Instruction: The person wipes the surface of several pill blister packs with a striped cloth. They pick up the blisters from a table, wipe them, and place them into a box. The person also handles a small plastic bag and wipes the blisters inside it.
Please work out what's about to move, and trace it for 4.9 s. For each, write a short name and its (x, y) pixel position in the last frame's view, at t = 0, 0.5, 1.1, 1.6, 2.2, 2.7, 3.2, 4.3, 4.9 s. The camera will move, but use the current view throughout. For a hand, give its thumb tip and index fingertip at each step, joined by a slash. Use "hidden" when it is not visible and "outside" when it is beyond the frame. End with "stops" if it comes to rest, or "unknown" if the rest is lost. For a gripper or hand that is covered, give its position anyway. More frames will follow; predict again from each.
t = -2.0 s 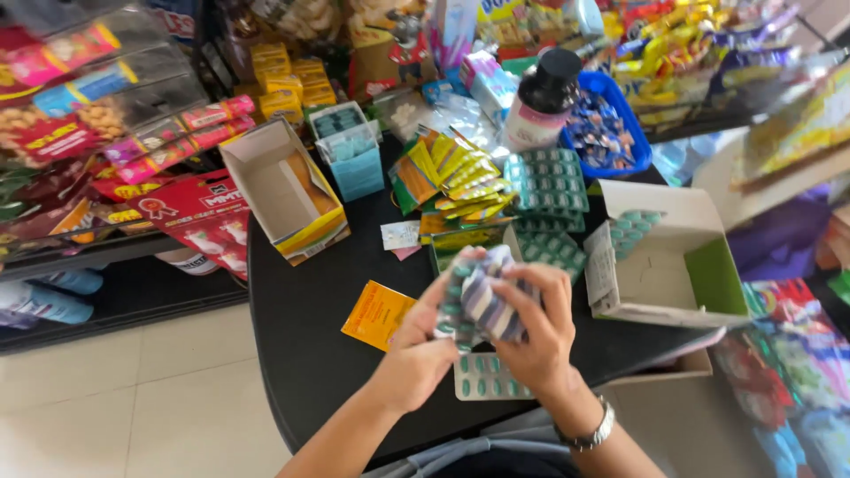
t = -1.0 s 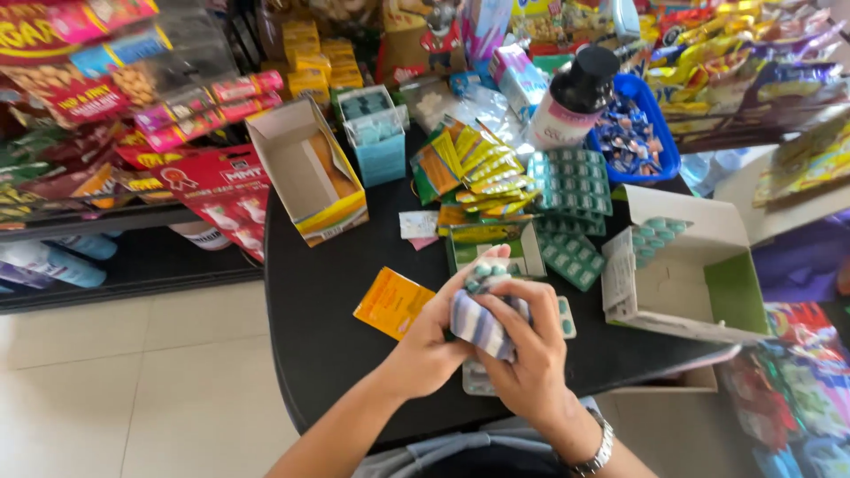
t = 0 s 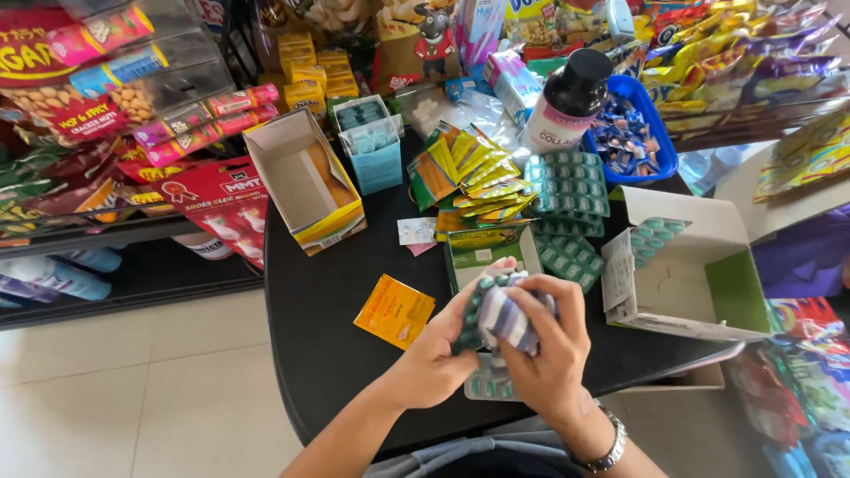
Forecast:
striped cloth: (509, 316) (529, 277) (491, 320) (504, 328) (476, 349) (456, 359) (455, 356) (481, 301) (473, 366)
blister pack of teal pills: (478, 305) (467, 298) (468, 291) (454, 293) (467, 285) (447, 290) (445, 287) (440, 297) (435, 288)
left hand: (473, 354)/(505, 266) (463, 342)/(486, 252) (466, 349)/(481, 257) (460, 342)/(474, 247) (450, 352)/(485, 251) (415, 287)/(464, 245) (422, 294)/(455, 247) (431, 282)/(450, 244) (425, 282)/(443, 237)
right hand: (507, 324)/(513, 288) (522, 292)/(528, 258) (483, 333)/(481, 294) (496, 338)/(497, 301) (479, 355)/(469, 316) (454, 371)/(442, 332) (454, 366)/(441, 326) (487, 282)/(494, 253) (481, 324)/(478, 307)

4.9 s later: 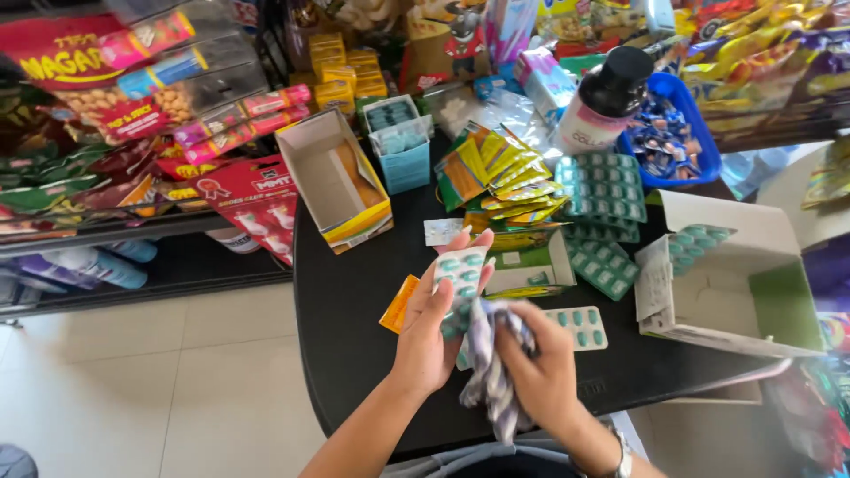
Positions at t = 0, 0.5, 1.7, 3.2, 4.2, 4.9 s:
striped cloth: (495, 365) (483, 277) (516, 361) (492, 325) (545, 312) (656, 371)
blister pack of teal pills: (458, 287) (456, 344) (465, 305) hidden hidden (751, 291)
left hand: (449, 281)/(466, 235) (398, 261)/(487, 243) (439, 276)/(481, 245) (430, 278)/(514, 265) (520, 281)/(566, 251) (732, 310)/(741, 235)
right hand: (503, 323)/(500, 306) (478, 326)/(453, 296) (527, 365)/(509, 328) (499, 354)/(487, 316) (555, 346)/(560, 299) (668, 392)/(681, 329)

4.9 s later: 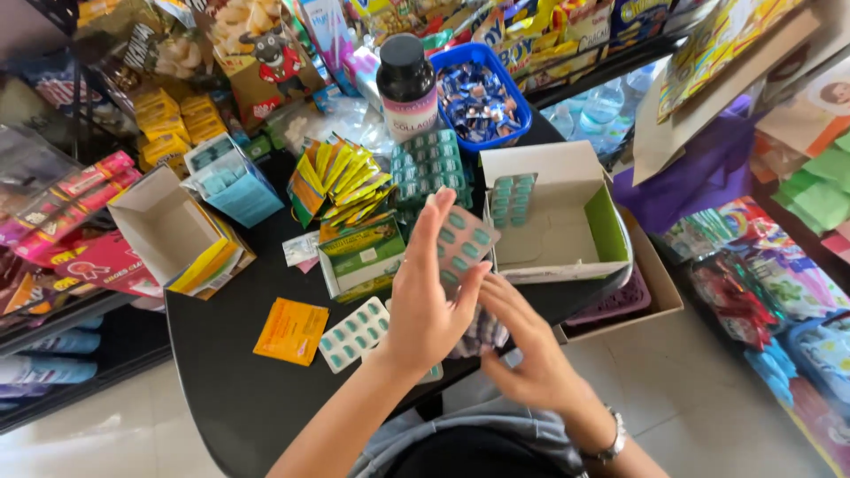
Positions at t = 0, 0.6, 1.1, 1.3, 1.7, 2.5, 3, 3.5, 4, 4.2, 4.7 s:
striped cloth: (481, 332) (466, 303) (466, 303) (466, 303) (466, 303) (466, 303) (470, 300) (431, 320) (412, 289) (370, 291) (325, 283)
blister pack of teal pills: (464, 247) (495, 259) (529, 188) (506, 195) (503, 196) (497, 206) stops
blister pack of teal pills: (413, 303) (413, 303) (413, 303) (413, 303) (413, 303) (413, 303) (415, 302) (335, 290) (289, 300) (324, 289) (350, 320)
left hand: (485, 264)/(427, 202) (509, 285)/(459, 225) (443, 279)/(430, 251) (403, 291)/(391, 272) (378, 307)/(365, 287) (409, 333)/(399, 292) (404, 329)/(401, 285) (340, 320)/(313, 270) (260, 294)/(331, 279) (292, 282)/(349, 261) (323, 299)/(355, 274)
right hand: (485, 349)/(471, 290) (522, 257)/(516, 230) (565, 184)/(563, 163) (541, 195)/(525, 182) (532, 191)/(514, 180) (468, 301)/(457, 261) (454, 357)/(443, 325) (439, 366)/(428, 347) (403, 313)/(413, 296) (356, 302)/(386, 247) (319, 323)/(291, 297)

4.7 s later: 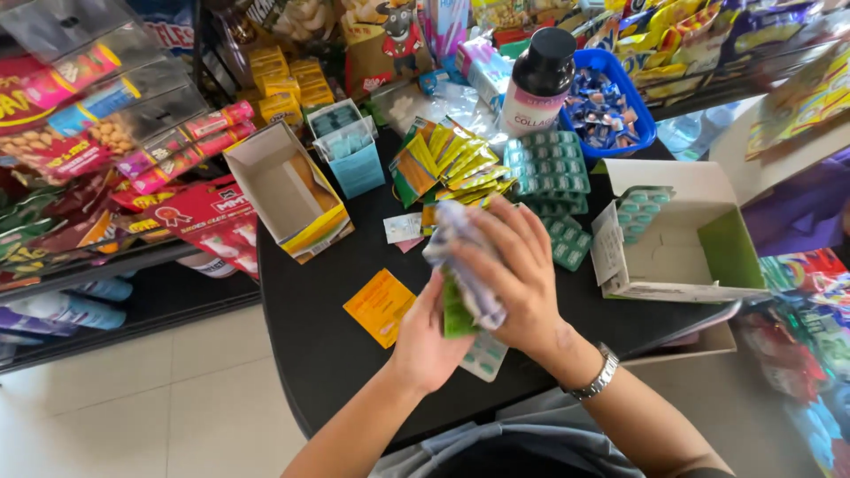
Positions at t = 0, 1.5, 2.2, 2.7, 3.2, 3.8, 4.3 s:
striped cloth: (465, 259) (471, 258) (446, 324) (546, 265) (453, 379) (503, 321) (501, 300)
blister pack of teal pills: (457, 303) (445, 293) (446, 272) (454, 286) (446, 278) (458, 291) (460, 296)
left hand: (432, 278)/(463, 258) (423, 268)/(475, 252) (390, 261)/(482, 238) (421, 267)/(474, 241) (406, 262)/(467, 239) (454, 278)/(462, 250) (441, 275)/(474, 238)
right hand: (450, 299)/(443, 267) (462, 321)/(446, 295) (452, 360)/(434, 336) (540, 268)/(569, 239) (459, 391)/(460, 347) (492, 330)/(500, 287) (491, 307)/(488, 274)

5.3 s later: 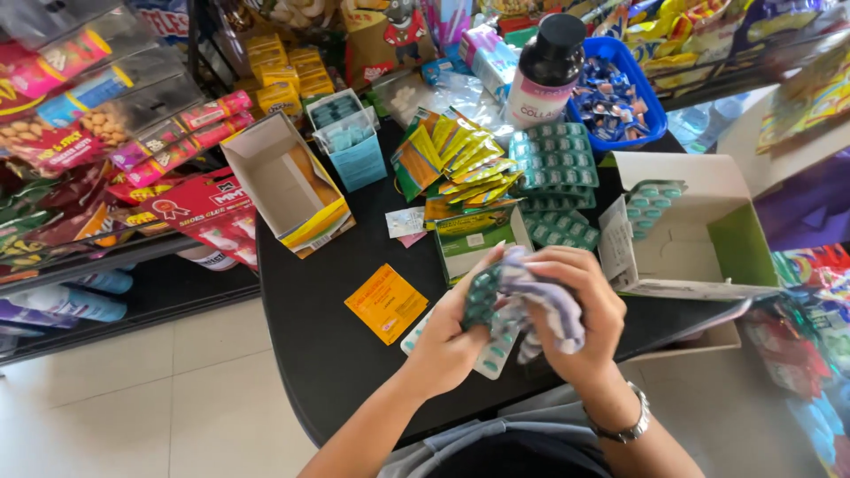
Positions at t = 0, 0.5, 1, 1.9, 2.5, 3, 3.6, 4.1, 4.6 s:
striped cloth: (542, 303) (508, 335) (511, 315) (516, 331) (528, 323) (519, 335) (477, 359) (487, 342) (515, 315)
blister pack of teal pills: (482, 295) (489, 287) (478, 295) (489, 288) (493, 299) (492, 293) (461, 283) (457, 278) (459, 295)
left hand: (483, 329)/(504, 246) (492, 337)/(506, 250) (482, 334)/(507, 252) (493, 338)/(512, 252) (489, 347)/(509, 250) (488, 345)/(507, 250) (434, 278)/(477, 240) (435, 287)/(474, 239) (431, 274)/(479, 239)
right hand: (512, 302)/(522, 270) (482, 325)/(491, 297) (489, 317)/(493, 288) (494, 342)/(519, 315) (509, 316)/(521, 291) (501, 317)/(509, 293) (459, 349)/(459, 324) (465, 342)/(463, 315) (494, 312)/(499, 287)

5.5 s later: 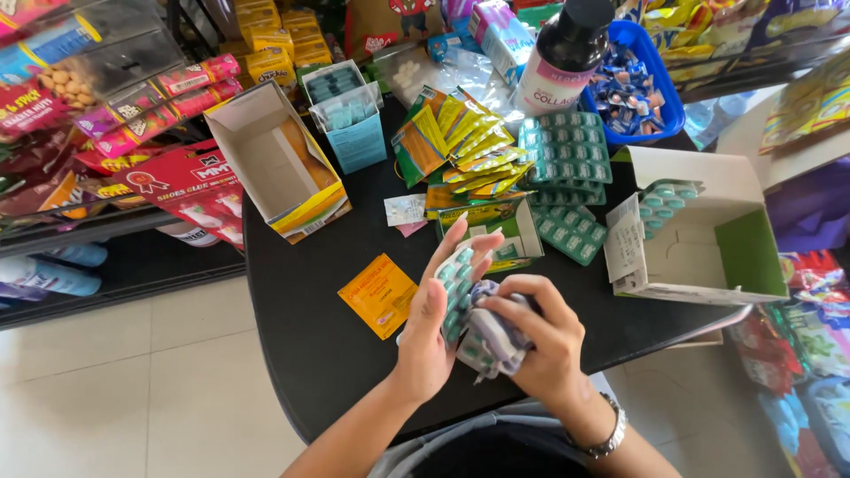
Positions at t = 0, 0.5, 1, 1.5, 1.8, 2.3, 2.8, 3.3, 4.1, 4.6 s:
striped cloth: (498, 332) (502, 313) (474, 371) (555, 299) (563, 307) (563, 307) (563, 307) (563, 307) (617, 294) (452, 335)
blister pack of teal pills: (454, 292) (448, 294) (441, 284) (465, 297) (489, 316) (653, 237) (687, 207) stops
blister pack of teal pills: (478, 353) (478, 353) (478, 353) (478, 353) (478, 353) (478, 353) (478, 353) (512, 313) (532, 307) (460, 269)
left hand: (429, 283)/(463, 223) (417, 282)/(446, 221) (403, 270)/(437, 217) (420, 257)/(478, 225) (438, 266)/(500, 237) (524, 307)/(523, 254) (519, 296)/(519, 266) (524, 335)/(511, 302) (521, 338)/(529, 275) (427, 258)/(491, 235)
right hand: (476, 332)/(484, 306) (483, 318)/(488, 293) (452, 372)/(460, 350) (545, 327)/(565, 264) (546, 343)/(554, 268) (698, 245)/(706, 224) (718, 216)/(717, 197) (625, 308)/(641, 279) (642, 313)/(669, 295) (437, 390)/(464, 357)

